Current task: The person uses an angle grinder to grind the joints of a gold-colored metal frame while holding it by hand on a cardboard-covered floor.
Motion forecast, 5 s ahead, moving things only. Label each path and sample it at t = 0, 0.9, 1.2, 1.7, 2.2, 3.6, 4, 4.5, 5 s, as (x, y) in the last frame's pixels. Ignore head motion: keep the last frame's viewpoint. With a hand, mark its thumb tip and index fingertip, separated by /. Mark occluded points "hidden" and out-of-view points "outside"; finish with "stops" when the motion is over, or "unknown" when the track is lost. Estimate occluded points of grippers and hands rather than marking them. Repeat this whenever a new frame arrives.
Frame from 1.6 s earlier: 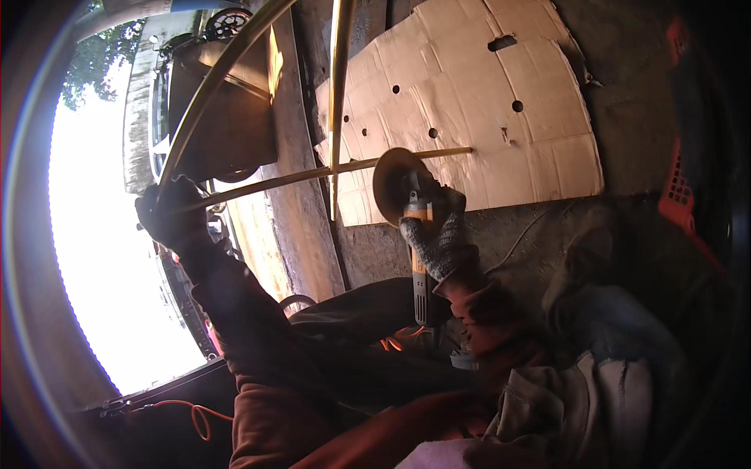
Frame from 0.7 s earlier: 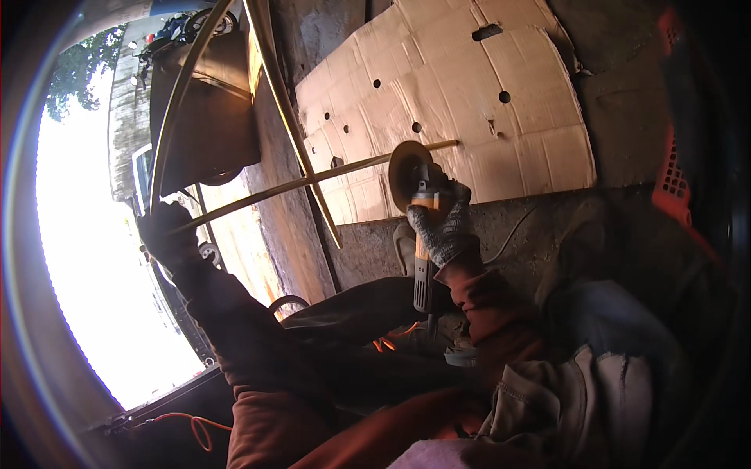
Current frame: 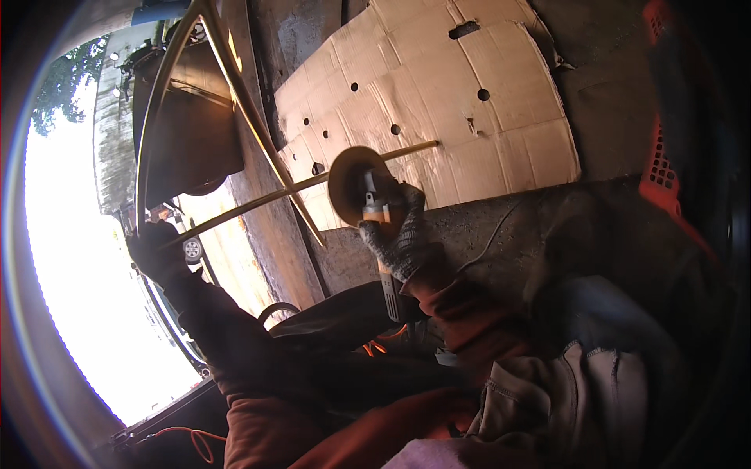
gold-colored metal frame: (290, 189) (299, 177) (303, 178) (306, 176) (303, 179) (302, 177) (302, 161) (302, 152) (296, 166)
yellow and gray angle grinder: (377, 223) (436, 201) (368, 233) (376, 233) (386, 231) (440, 203) (438, 202) (408, 209) (409, 213)
left hand: (142, 235)/(138, 241) (142, 220)/(149, 218) (157, 216)/(165, 219) (155, 213)/(165, 222) (149, 221)/(154, 224) (158, 209)/(164, 210) (147, 186)/(146, 172) (142, 180)/(140, 165) (142, 195)/(144, 181)
right hand: (370, 226)/(403, 189) (422, 195)/(453, 176) (355, 232)/(369, 196) (368, 231)/(375, 196) (377, 231)/(404, 199) (426, 197)/(455, 181) (429, 190)/(460, 175) (395, 204)/(430, 182) (402, 207)/(436, 189)

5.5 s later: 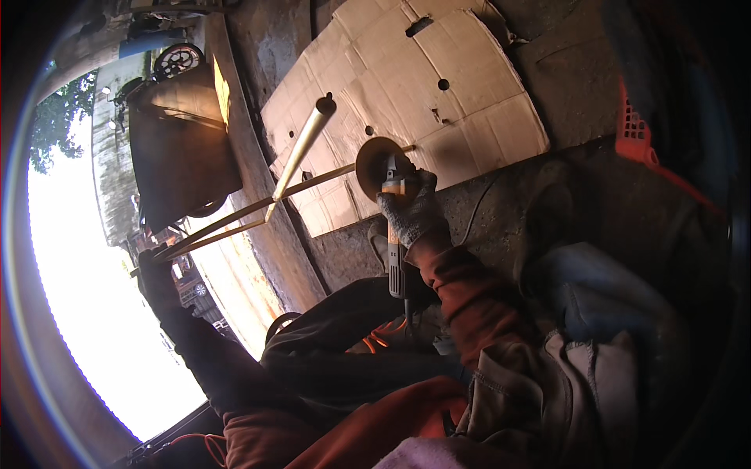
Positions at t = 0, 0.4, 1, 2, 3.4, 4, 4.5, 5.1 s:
gold-colored metal frame: (277, 197) (277, 208) (279, 204) (280, 206) (280, 198) (279, 205) (281, 198) (284, 173)
yellow and gray angle grinder: (393, 204) (391, 204) (396, 205) (402, 205) (380, 219) (402, 210) (399, 214) (380, 211)
left hand: (152, 256)/(155, 251) (156, 270)/(165, 266) (152, 265)/(161, 264) (146, 268)/(147, 252) (130, 249)/(143, 244) (131, 252)/(144, 271) (160, 248)/(160, 246) (126, 220)/(122, 207)
right hand: (383, 194)/(413, 177) (382, 197)/(414, 177) (384, 198)/(415, 176) (394, 192)/(424, 177) (373, 209)/(405, 185) (390, 199)/(422, 184) (384, 208)/(418, 185) (370, 206)/(406, 177)

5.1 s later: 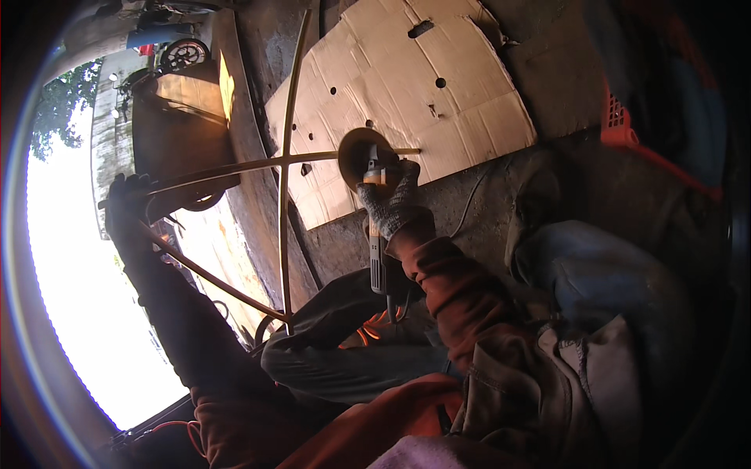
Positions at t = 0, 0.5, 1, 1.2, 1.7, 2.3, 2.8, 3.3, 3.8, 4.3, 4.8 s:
gold-colored metal frame: (285, 161) (279, 172) (263, 171) (223, 150) (309, 158) (340, 132) (361, 130) (390, 114) (391, 67) (186, 352) (217, 247)
yellow and gray angle grinder: (375, 197) (392, 200) (462, 141) (540, 88) (634, 73) (591, 163) (584, 170) (639, 252) (126, 449) (180, 324) (283, 214)
left hand: (128, 193)/(126, 180) (123, 202)/(122, 187) (106, 240)/(113, 228) (129, 280)/(138, 262) (197, 223)/(208, 215) (241, 203)/(255, 192) (267, 193)/(285, 182) (293, 176)/(314, 188) (335, 136)/(370, 143) (131, 359)/(91, 273) (113, 286)/(113, 259)
right hand: (366, 192)/(402, 167) (379, 187)/(410, 173) (460, 93)/(474, 85) (554, 50)/(517, 33) (617, 7)/outside (654, 88)/(558, 28) (671, 81)/(550, 7) unknown

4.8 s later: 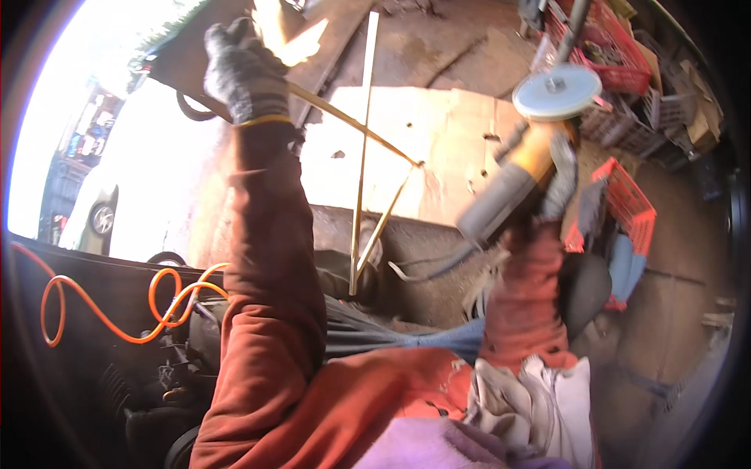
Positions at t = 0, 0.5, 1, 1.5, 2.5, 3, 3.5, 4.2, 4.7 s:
gold-colored metal frame: (365, 130) (385, 109) (393, 126) (400, 134) (413, 132) (414, 142) (417, 134) (432, 133) (420, 133)
yellow and gray angle grinder: (526, 162) (438, 216) (378, 206) (372, 216) (384, 210) (395, 211) (396, 215) (390, 213) (401, 218)
left hand: (226, 29)/(261, 21) (269, 1)/(299, 13) (274, 79)/(284, 104) (282, 127)/(279, 160) (316, 130)/(298, 146) (287, 155)/(292, 157) (309, 131)/(313, 127) (332, 131)/(314, 121) (316, 120)/(317, 126)
right hand: (568, 141)/(529, 126) (452, 191)/(453, 171) (351, 209)/(382, 162) (344, 222)/(377, 176) (366, 205)/(399, 170) (373, 206)/(406, 177) (387, 203)/(417, 177) (367, 205)/(401, 171) (383, 203)/(407, 176)

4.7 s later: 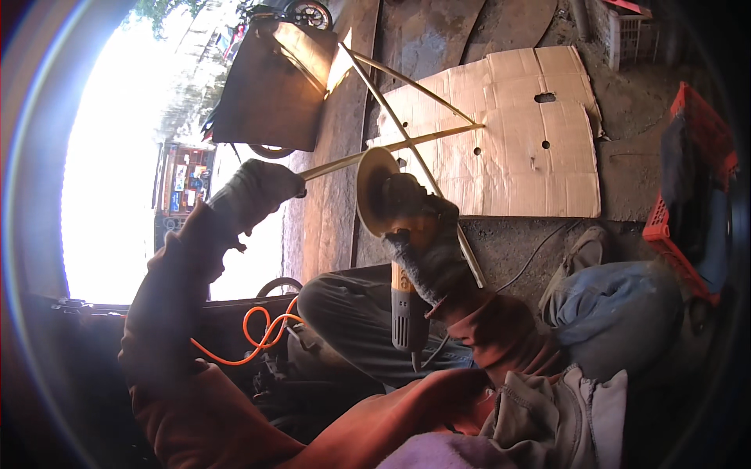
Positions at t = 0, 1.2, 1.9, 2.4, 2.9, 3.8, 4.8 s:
gold-colored metal frame: (410, 142) (430, 137) (421, 136) stops
yellow and gray angle grinder: (406, 244) (412, 234) (371, 257) (380, 248) (397, 240) stops
left hand: (294, 185)/(301, 186) (313, 182)/(309, 178) (300, 170)/(300, 171) (303, 180)/(301, 174) (304, 178)/(301, 173) (307, 186)/(300, 177) (310, 186)/(305, 174)
right hand: (386, 234)/(402, 200) (384, 241)/(403, 195) (366, 260)/(375, 218) (364, 257)/(370, 234) (379, 247)/(393, 205) (386, 240)/(406, 195) (379, 240)/(400, 187)

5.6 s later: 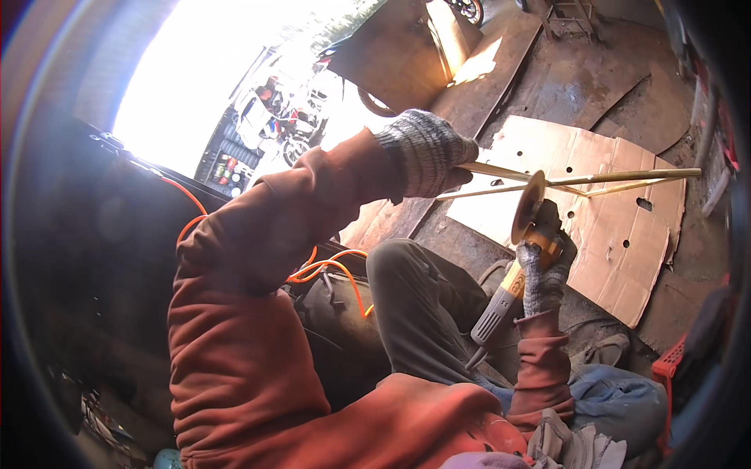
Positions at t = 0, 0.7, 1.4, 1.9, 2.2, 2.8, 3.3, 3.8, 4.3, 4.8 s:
gold-colored metal frame: (552, 183) (525, 190) (569, 185) (548, 179) (560, 182) (561, 179) (553, 178) (555, 180) (553, 173) (560, 175)
yellow and gray angle grinder: (524, 260) (514, 272) (509, 258) (491, 250) (521, 252) (509, 248) (509, 247) (516, 250) (523, 255) (514, 250)
left hand: (466, 174)/(462, 164) (458, 185)/(452, 171) (448, 172)/(446, 158) (448, 165)/(449, 150) (448, 169)/(449, 152) (451, 163)/(452, 147) (437, 159)/(445, 151) (446, 161)/(449, 148) (436, 143)/(445, 142) (426, 144)/(447, 142)
right hand: (521, 243)/(555, 229) (511, 256)/(550, 231) (483, 255)/(528, 223) (485, 246)/(532, 214) (504, 241)/(545, 221) (491, 242)/(532, 213) (494, 236)/(524, 207) (500, 238)/(539, 212) (517, 240)/(555, 228) (499, 243)/(546, 214)

